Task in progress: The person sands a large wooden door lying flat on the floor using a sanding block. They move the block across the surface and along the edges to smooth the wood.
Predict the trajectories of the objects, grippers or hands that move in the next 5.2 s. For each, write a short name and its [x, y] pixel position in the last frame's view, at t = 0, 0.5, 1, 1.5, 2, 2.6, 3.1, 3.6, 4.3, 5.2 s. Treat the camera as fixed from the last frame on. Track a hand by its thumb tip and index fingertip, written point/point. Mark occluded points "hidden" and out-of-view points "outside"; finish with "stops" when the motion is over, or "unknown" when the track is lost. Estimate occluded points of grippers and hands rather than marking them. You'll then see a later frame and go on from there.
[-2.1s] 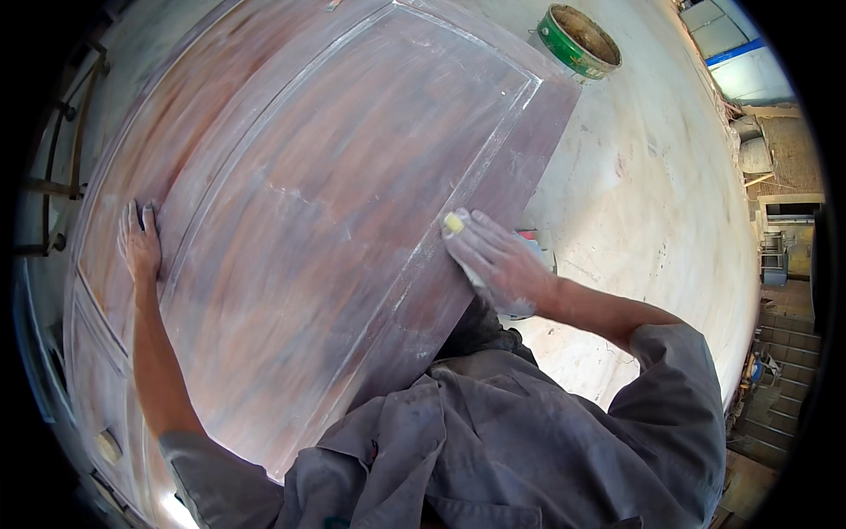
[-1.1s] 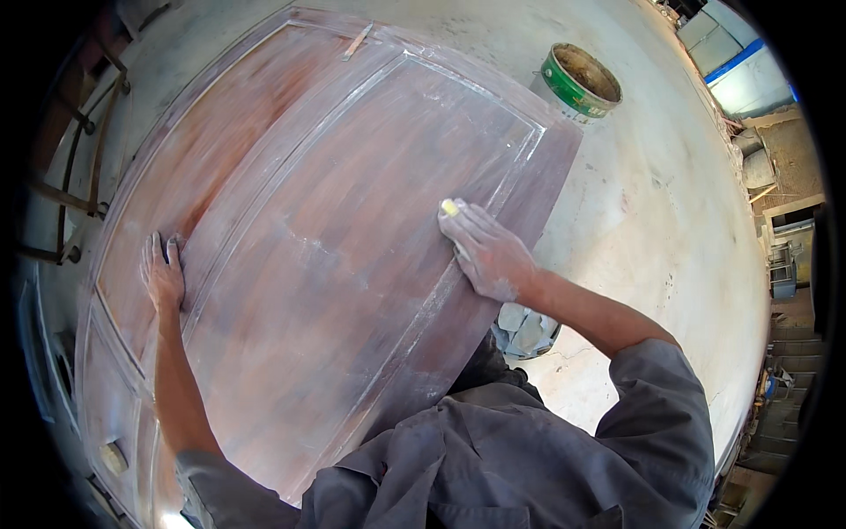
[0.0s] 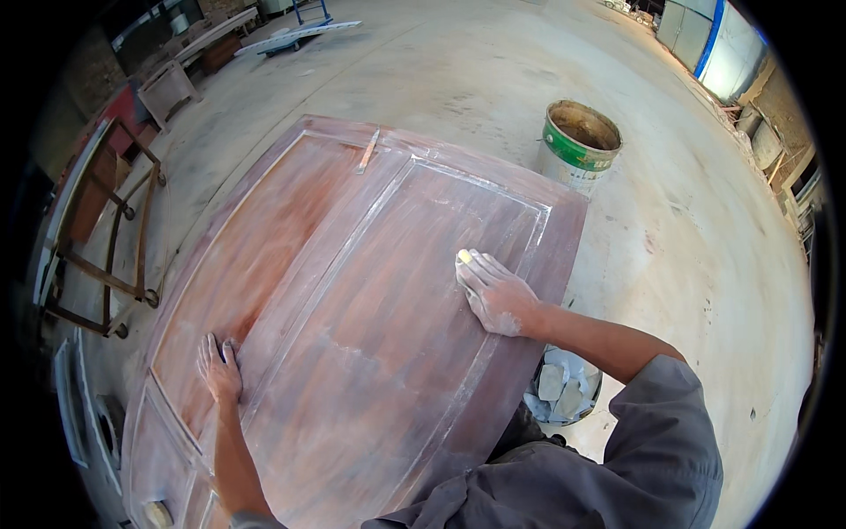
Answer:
pale yellow folded sandpaper: [468, 268] [485, 189] [435, 222] [415, 227] [432, 171] [381, 202] [413, 162] [399, 172] [355, 221] [332, 239]
right hand: [475, 278]/[472, 246] [473, 218]/[475, 192] [432, 250]/[430, 221] [420, 239]/[419, 214] [423, 200]/[423, 178] [385, 220]/[378, 198] [414, 183]/[415, 174] [406, 179]/[412, 177] [369, 228]/[357, 209] [339, 262]/[325, 238]

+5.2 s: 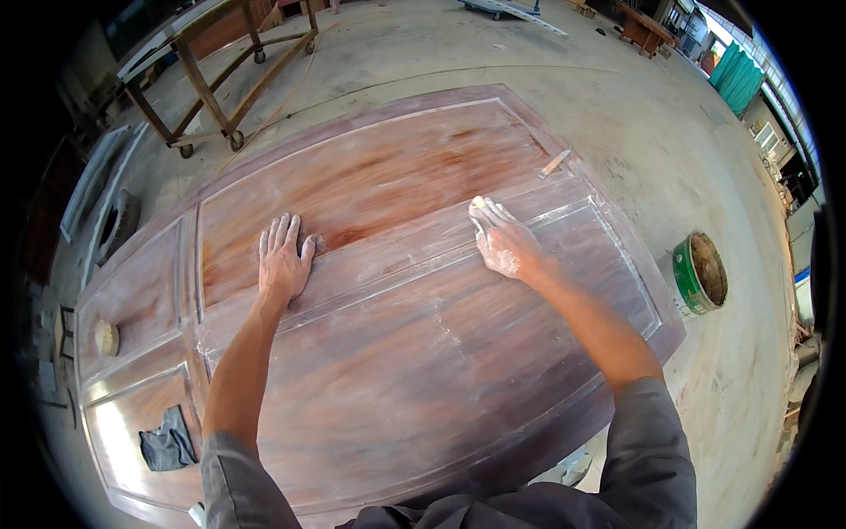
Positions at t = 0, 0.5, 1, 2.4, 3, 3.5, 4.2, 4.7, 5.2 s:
pale yellow folded sandpaper: [480, 216] [533, 201] [482, 230] [415, 322] [488, 312] [593, 302] [478, 397] [590, 366] [594, 356]
right hand: [473, 240]/[473, 209] [507, 228]/[511, 202] [474, 257]/[476, 228] [422, 351]/[424, 315] [481, 347]/[487, 312] [558, 326]/[572, 299] [479, 431]/[484, 396] [556, 407]/[567, 371] [576, 397]/[582, 363]

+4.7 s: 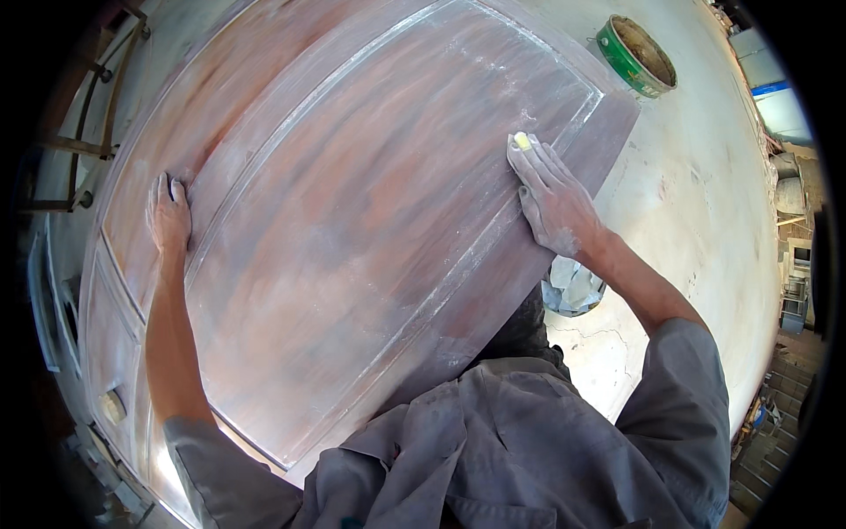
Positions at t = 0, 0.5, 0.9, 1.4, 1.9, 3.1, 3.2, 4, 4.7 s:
pale yellow folded sandpaper: [524, 153] [525, 144] [528, 137] [495, 256] [398, 397] [350, 399] [345, 400] [354, 349] [348, 319]
left hand: [175, 184]/[160, 175] [208, 218]/[185, 203] [393, 284]/[370, 235] [500, 290]/[484, 255] [423, 395]/[376, 384] [404, 355]/[355, 354] [388, 369]/[341, 370] [373, 343]/[330, 347] [377, 306]/[331, 309]
right hand: [505, 216]/[497, 168] [526, 197]/[514, 155] [537, 173]/[526, 135] [525, 42]/[517, 26] outside [510, 1]/[516, 4] stops

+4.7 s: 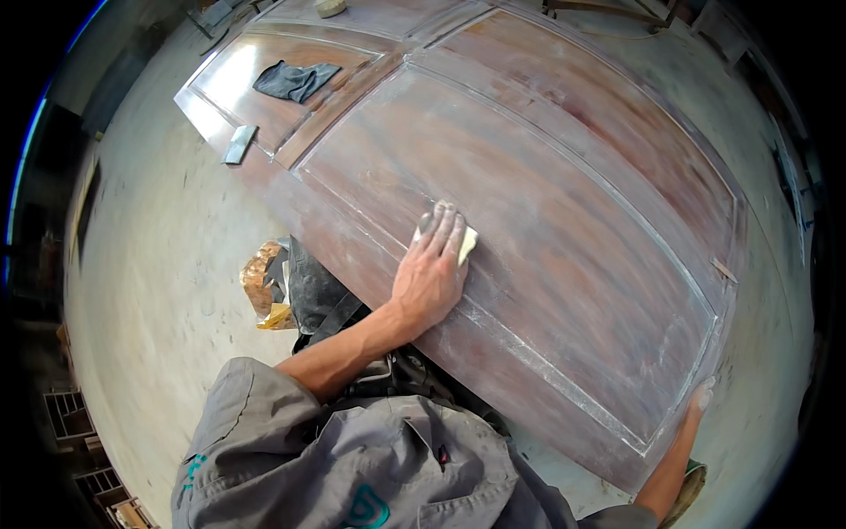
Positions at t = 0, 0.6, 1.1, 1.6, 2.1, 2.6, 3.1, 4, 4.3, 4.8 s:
pale yellow folded sandpaper: [456, 242] [395, 195] [468, 234] [519, 263] [425, 167] [468, 177] [550, 245] [448, 139] [513, 180] [431, 123]
left hand: [467, 268]/[467, 226] [410, 203]/[399, 168] [471, 247]/[469, 210] [517, 279]/[522, 239] [436, 174]/[427, 143] [476, 189]/[470, 157] [545, 261]/[554, 225] [453, 149]/[450, 133] [510, 194]/[516, 169] [447, 140]/[452, 135]

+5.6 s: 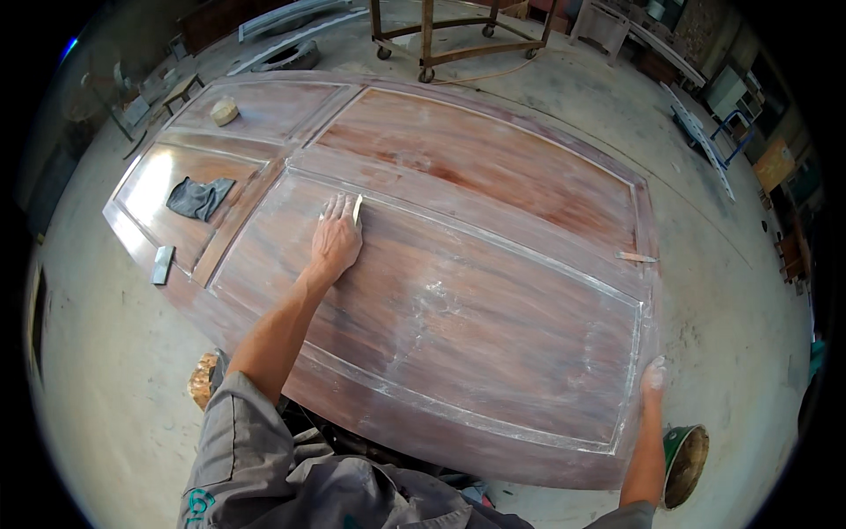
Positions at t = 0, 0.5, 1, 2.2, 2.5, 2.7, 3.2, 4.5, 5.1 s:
pale yellow folded sandpaper: [352, 210] [361, 205] [421, 205] [360, 191] [389, 198] [433, 216] [495, 240] [368, 179] [345, 172]
left hand: [359, 216]/[354, 193] [368, 215]/[357, 193] [424, 217]/[421, 193] [374, 205]/[379, 187] [388, 209]/[398, 191] [432, 230]/[438, 208] [488, 252]/[492, 226] [362, 188]/[361, 170] [345, 182]/[333, 165]
right hand: [661, 355]/[653, 369] [662, 355]/[654, 368] [659, 353]/[655, 364] [648, 392]/[633, 405] [653, 390]/[638, 403] [653, 399]/[639, 412] [658, 389]/[648, 404] [660, 396]/[654, 409] [660, 395]/[650, 412]

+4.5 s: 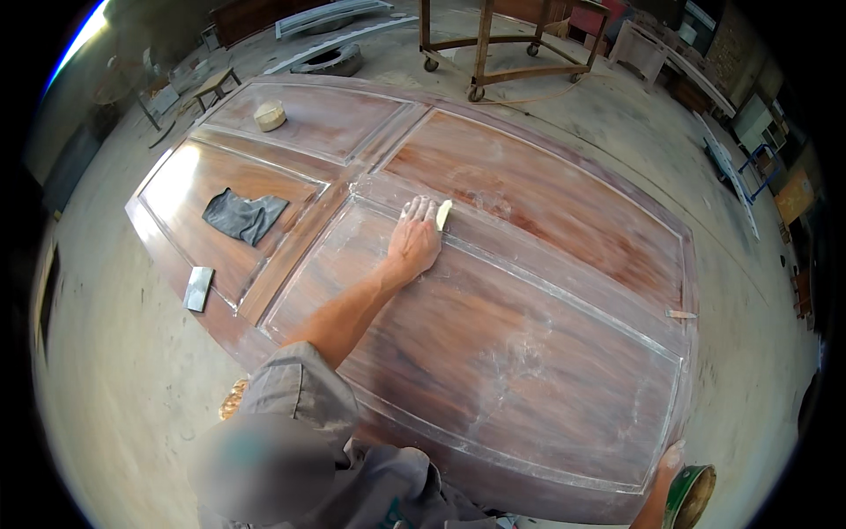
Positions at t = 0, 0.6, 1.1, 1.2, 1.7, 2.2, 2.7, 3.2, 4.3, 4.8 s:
pale yellow folded sandpaper: [438, 214] [411, 203] [380, 183] [397, 196] [364, 192] [345, 186] [339, 192] [411, 220] [363, 219] [402, 239]
left hand: [432, 224]/[430, 203] [411, 214]/[398, 192] [386, 198]/[375, 184] [396, 201]/[385, 186] [367, 199]/[358, 200] [354, 199]/[348, 193] [351, 205]/[345, 210] [410, 234]/[403, 210] [368, 233]/[359, 213] [400, 251]/[395, 225]

